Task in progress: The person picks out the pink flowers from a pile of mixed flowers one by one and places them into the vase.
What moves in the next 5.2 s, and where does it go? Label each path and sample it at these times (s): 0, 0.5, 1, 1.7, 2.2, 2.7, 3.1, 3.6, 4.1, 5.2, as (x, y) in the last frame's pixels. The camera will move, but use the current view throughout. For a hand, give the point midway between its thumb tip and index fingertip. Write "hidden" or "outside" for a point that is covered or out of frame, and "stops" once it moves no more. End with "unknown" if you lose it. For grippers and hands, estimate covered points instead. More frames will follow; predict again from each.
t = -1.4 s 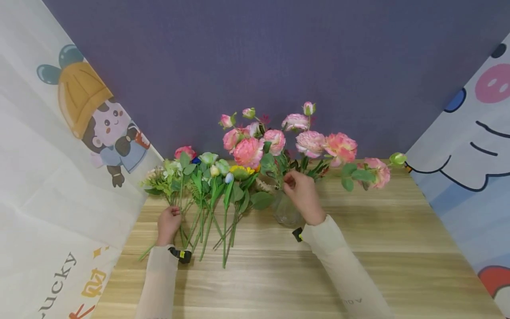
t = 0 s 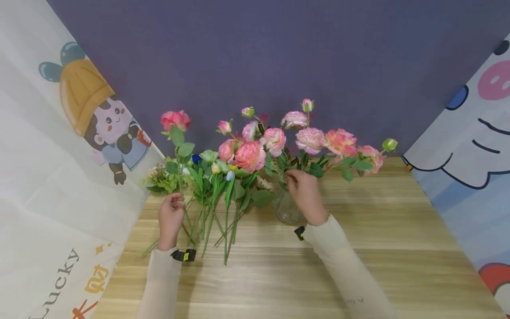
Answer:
large deep pink rose with leafy stem: (177, 144) (181, 139) (204, 132) (258, 135) (287, 147) (308, 151) (323, 154) (327, 150) (355, 132) (374, 134)
left hand: (182, 200) (189, 197) (204, 197) (246, 202) (267, 211) (273, 212) (275, 212) (264, 212) (245, 210) (238, 211)
right hand: (290, 175) (296, 174) (285, 186) (272, 199) (272, 202) (275, 205) (280, 205) (290, 202) (307, 186) (320, 176)

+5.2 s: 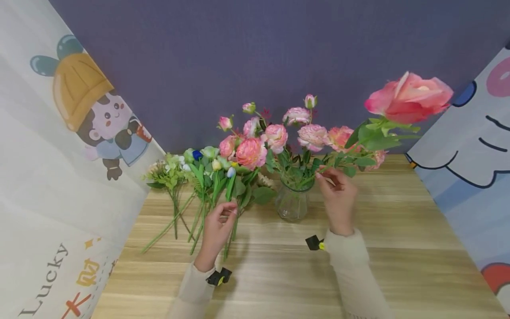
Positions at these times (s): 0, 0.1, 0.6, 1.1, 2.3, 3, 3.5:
large deep pink rose with leafy stem: (379, 132) (373, 129) (341, 127) (333, 130) (323, 138) (294, 150) (294, 149)
left hand: (238, 209) (238, 209) (245, 205) (267, 205) (296, 190) stops
right hand: (322, 174) (321, 173) (312, 175) (306, 177) (302, 176) stops

